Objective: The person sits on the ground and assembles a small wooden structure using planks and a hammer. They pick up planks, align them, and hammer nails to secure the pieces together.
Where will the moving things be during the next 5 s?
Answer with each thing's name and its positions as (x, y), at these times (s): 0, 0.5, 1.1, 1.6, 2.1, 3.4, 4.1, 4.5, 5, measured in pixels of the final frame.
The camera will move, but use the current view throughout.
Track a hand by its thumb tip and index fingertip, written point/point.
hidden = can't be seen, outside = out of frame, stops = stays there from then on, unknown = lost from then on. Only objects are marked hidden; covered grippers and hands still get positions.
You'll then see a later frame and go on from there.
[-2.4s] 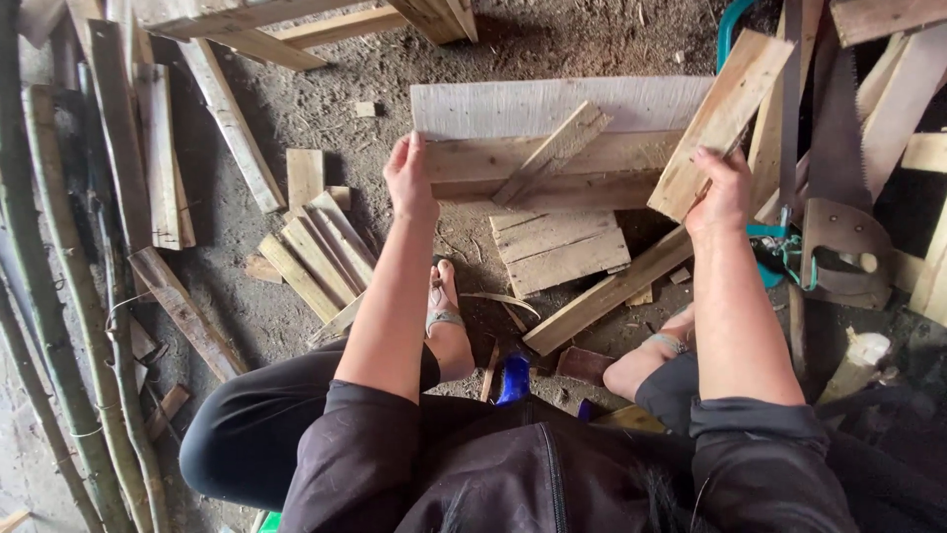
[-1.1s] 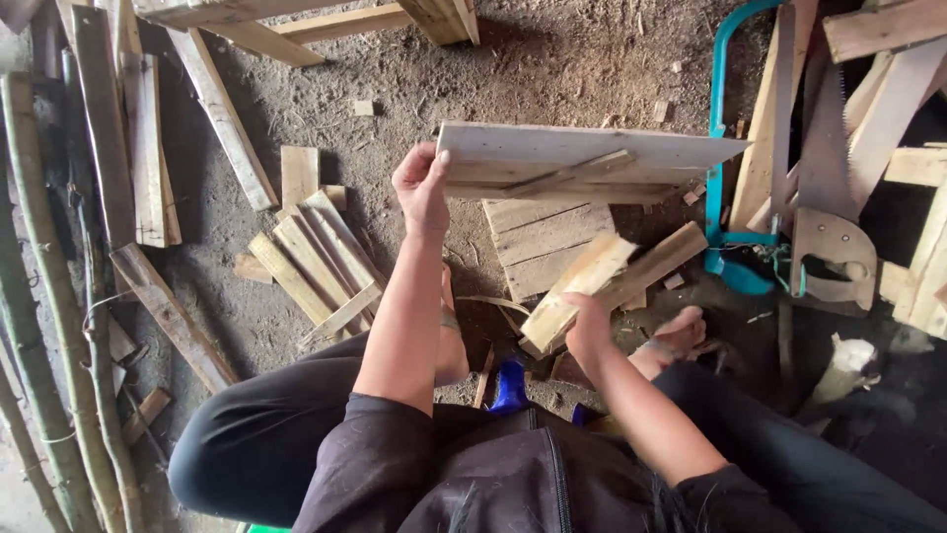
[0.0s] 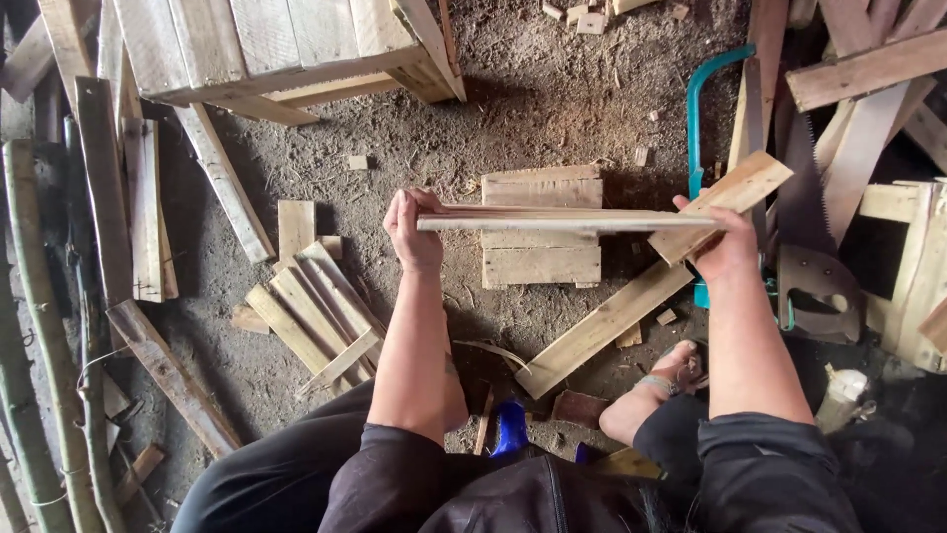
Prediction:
three-plank wooden panel with diagonal brace: (562, 221) (536, 263) (548, 257) (544, 255) (544, 273) stops
short wooden plank: (721, 207) (695, 245) (713, 221) (693, 307) (588, 343) (775, 355) (577, 389) stops
long wooden plank: (605, 327) (605, 327) (605, 327) (605, 327) (605, 327) (615, 353) (537, 419) (593, 416) (587, 352)
left hand: (402, 194)/(429, 202) (426, 252)/(423, 229) (434, 234)/(441, 227) (433, 230)/(437, 234) (460, 287)/(439, 278) (533, 427)/(525, 391) outside (322, 508)/(321, 453) (329, 408)/(318, 346)
right hand: (717, 209)/(709, 190) (673, 260)/(676, 232) (672, 248)/(687, 224) (676, 320)/(674, 300) (581, 356)/(589, 358) (791, 410)/(788, 403) (679, 445)/(780, 480) (811, 502)/(888, 507) (818, 478)/(818, 426)

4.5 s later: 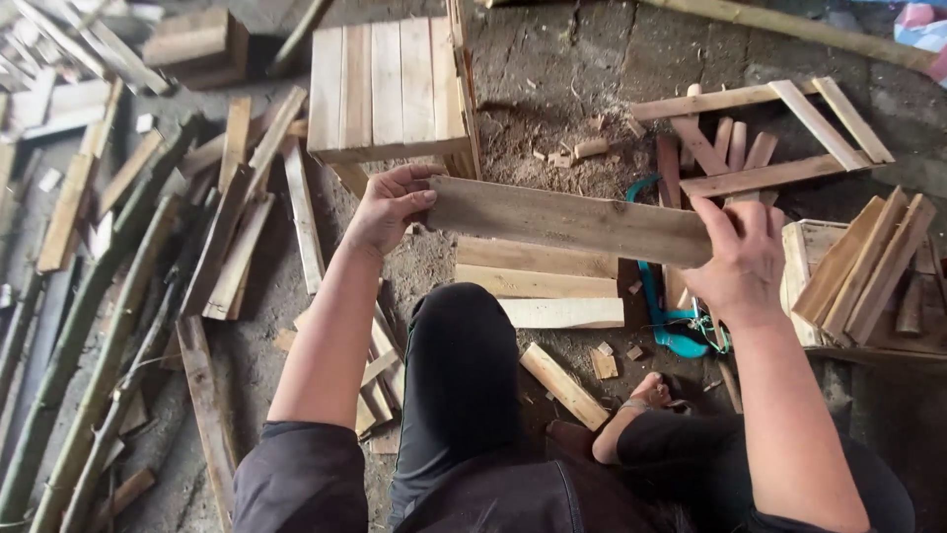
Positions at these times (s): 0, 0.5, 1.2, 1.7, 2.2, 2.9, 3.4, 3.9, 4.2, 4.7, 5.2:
long wooden plank: (570, 222) (568, 195) (543, 197) (539, 192) (538, 187) (535, 195) (533, 203) (537, 196) (538, 198) (538, 207) (536, 210)
left hand: (432, 197)/(439, 168) (432, 179)/(437, 145) (452, 182)/(451, 175) (458, 180)/(449, 153) (457, 170)/(449, 156) (460, 185)/(457, 152) (464, 188)/(463, 151) (465, 186)/(464, 153) (465, 187)/(463, 161) (456, 204)/(443, 223) (456, 240)/(457, 245)
right hand: (679, 250)/(695, 198) (675, 216)/(675, 196) (622, 191)/(625, 186) (613, 194)/(622, 174) (607, 183)/(612, 164) (599, 198)/(617, 178) (597, 220)/(615, 196) (598, 209)/(605, 186) (599, 213)/(607, 189) stops

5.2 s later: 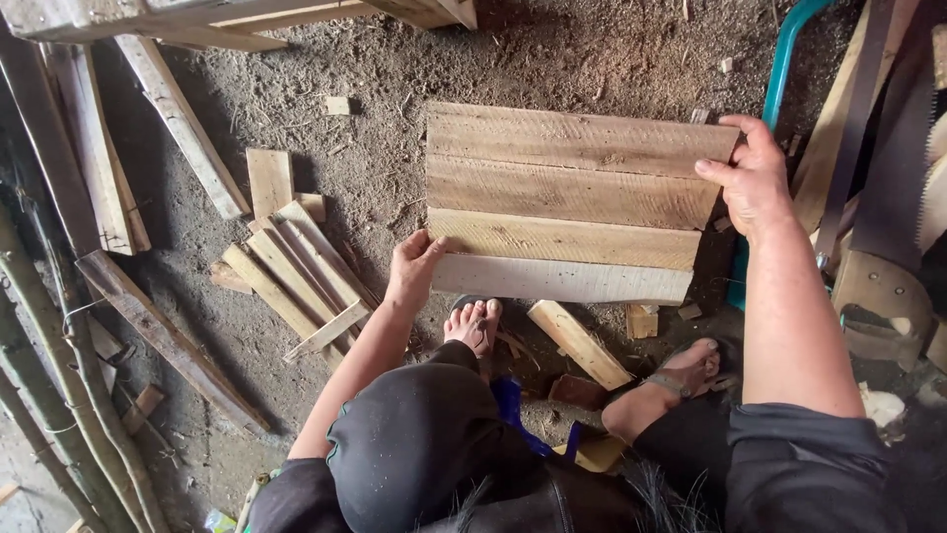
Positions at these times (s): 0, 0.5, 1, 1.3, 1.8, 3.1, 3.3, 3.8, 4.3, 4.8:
three-plank wooden panel with diagonal brace: (565, 237) (565, 235) (564, 231) (567, 230) (570, 239) (560, 189) (559, 186) (554, 177) stops
short wooden plank: (579, 343) (579, 343) (579, 343) (579, 343) (579, 343) (579, 343) (579, 343) (579, 343) (559, 348) (572, 334)
long wooden plank: (580, 141) (582, 136) (582, 132) (586, 133) (688, 56) (753, 168) stops
left hand: (445, 243)/(447, 242) (441, 243)/(444, 238) (444, 246)/(439, 228) (426, 202)/(425, 188) (437, 209)/(440, 219) (411, 155)/(417, 156) (415, 158)/(420, 162) (400, 215)/(392, 197) (489, 317)/(492, 311) (427, 315)/(437, 297)
right hand: (703, 168)/(724, 117) (702, 170)/(728, 107) (708, 163)/(727, 108) (710, 163)/(726, 119) (789, 145)/(813, 117) (694, 161)/(695, 176) (700, 160)/(695, 175) (619, 299)/(638, 295) (581, 360)/(586, 337) (582, 353)/(592, 347)

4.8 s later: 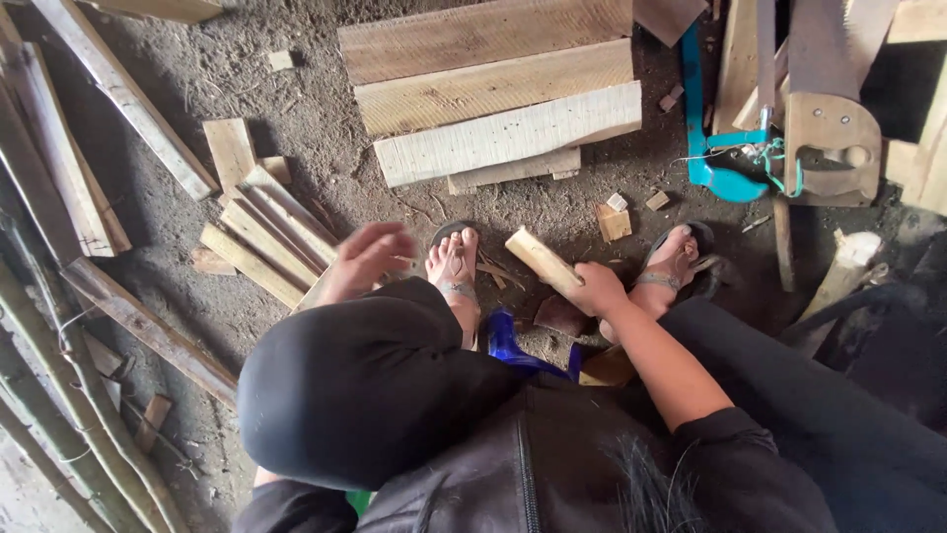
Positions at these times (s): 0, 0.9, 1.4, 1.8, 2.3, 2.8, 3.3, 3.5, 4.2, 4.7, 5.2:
short wooden plank: (552, 266) outside (493, 392) (573, 364) (501, 284) (706, 442) outside outside outside outside outside
claw hammer: hidden hidden hidden hidden hidden hidden outside outside (772, 283) (731, 321) (710, 343)
left hand: (390, 239)/(400, 227) (742, 430)/(723, 442) (348, 276)/(380, 252) (508, 249)/(518, 202) (467, 245)/(489, 209) (623, 296)/(632, 212) (534, 410)/(570, 419) (553, 394)/(574, 420) (647, 348)/(651, 335) (630, 361)/(628, 360) (623, 358)/(617, 364)
right hand: (570, 290)/(579, 285) (694, 517)/(720, 498) (862, 372)/(864, 368) (822, 363)/(875, 357) (759, 278)/(776, 274) (768, 303)/(769, 298) outside outside (730, 485)/(844, 509) (689, 508)/(760, 454) (688, 510)/(737, 443)

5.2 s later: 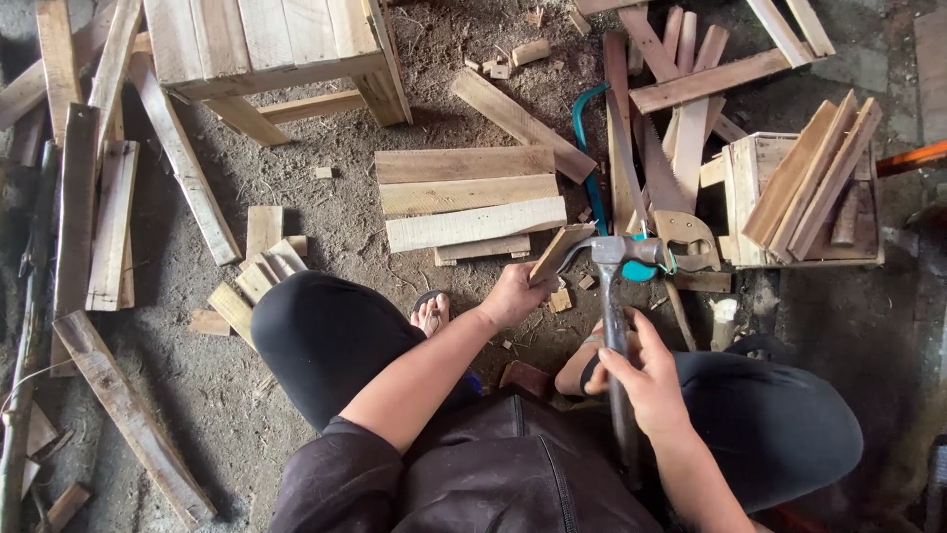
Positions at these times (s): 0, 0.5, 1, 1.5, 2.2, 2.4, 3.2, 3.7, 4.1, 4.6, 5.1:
short wooden plank: (558, 253) (557, 261) (536, 253) (520, 256) (496, 286) (502, 278) (558, 181) (541, 156) (541, 157) (564, 146) (546, 164)
claw hammer: (617, 341) (622, 349) (651, 385) (613, 369) (549, 324) (537, 330) (521, 313) stops
left hand: (554, 287)/(551, 290) (544, 292)/(542, 285) (519, 273)/(511, 268) (537, 286)/(542, 255) (510, 279)/(508, 276) (506, 273)/(504, 268) (365, 216)/(358, 183) (397, 218)/(398, 190) (394, 204)/(396, 180) (362, 165)/(399, 150) (360, 190)/(374, 155)
right hand: (601, 348)/(619, 307) (591, 357)/(605, 347) (631, 399)/(636, 390) (592, 378)/(590, 365) (538, 309)/(540, 317) (522, 274)/(543, 287) (558, 177)/(564, 177) (545, 160)/(546, 160) (551, 158)/(551, 156) (577, 144)/(569, 143) (557, 168)/(558, 163)

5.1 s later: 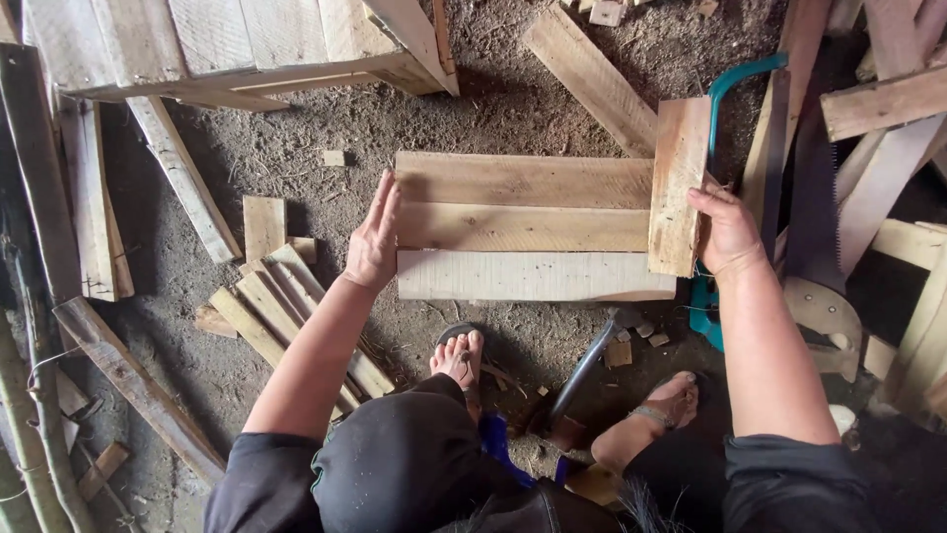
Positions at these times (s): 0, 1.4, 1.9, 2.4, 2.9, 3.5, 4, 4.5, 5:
three-plank wooden panel with diagonal brace: (533, 228) (523, 222) (473, 264) (521, 309) (511, 289) (509, 310) (515, 305) stops
short wooden plank: (678, 187) (659, 167) (763, 148) (597, 227) (543, 334) (463, 277) (459, 279) (506, 258) (642, 187)
long wooden plank: (599, 92) (599, 92) (599, 92) (599, 92) (599, 92) (599, 92) (599, 92) (599, 92) (605, 126)
left hand: (382, 218)/(400, 190) (369, 264)/(369, 253) (350, 268)/(343, 260) (417, 266)/(415, 264) (407, 257)/(408, 248) (417, 271)/(418, 263) (418, 268)/(426, 261) (428, 268)/(424, 268) (425, 266)/(425, 265)
right hand: (695, 198)/(700, 192) (691, 170)/(655, 190) (742, 173)/(748, 177) (637, 235)/(626, 197) (571, 314)/(557, 310) (496, 261)/(484, 255) (484, 259)/(474, 259) (534, 235)/(524, 231) (682, 165)/(679, 158)

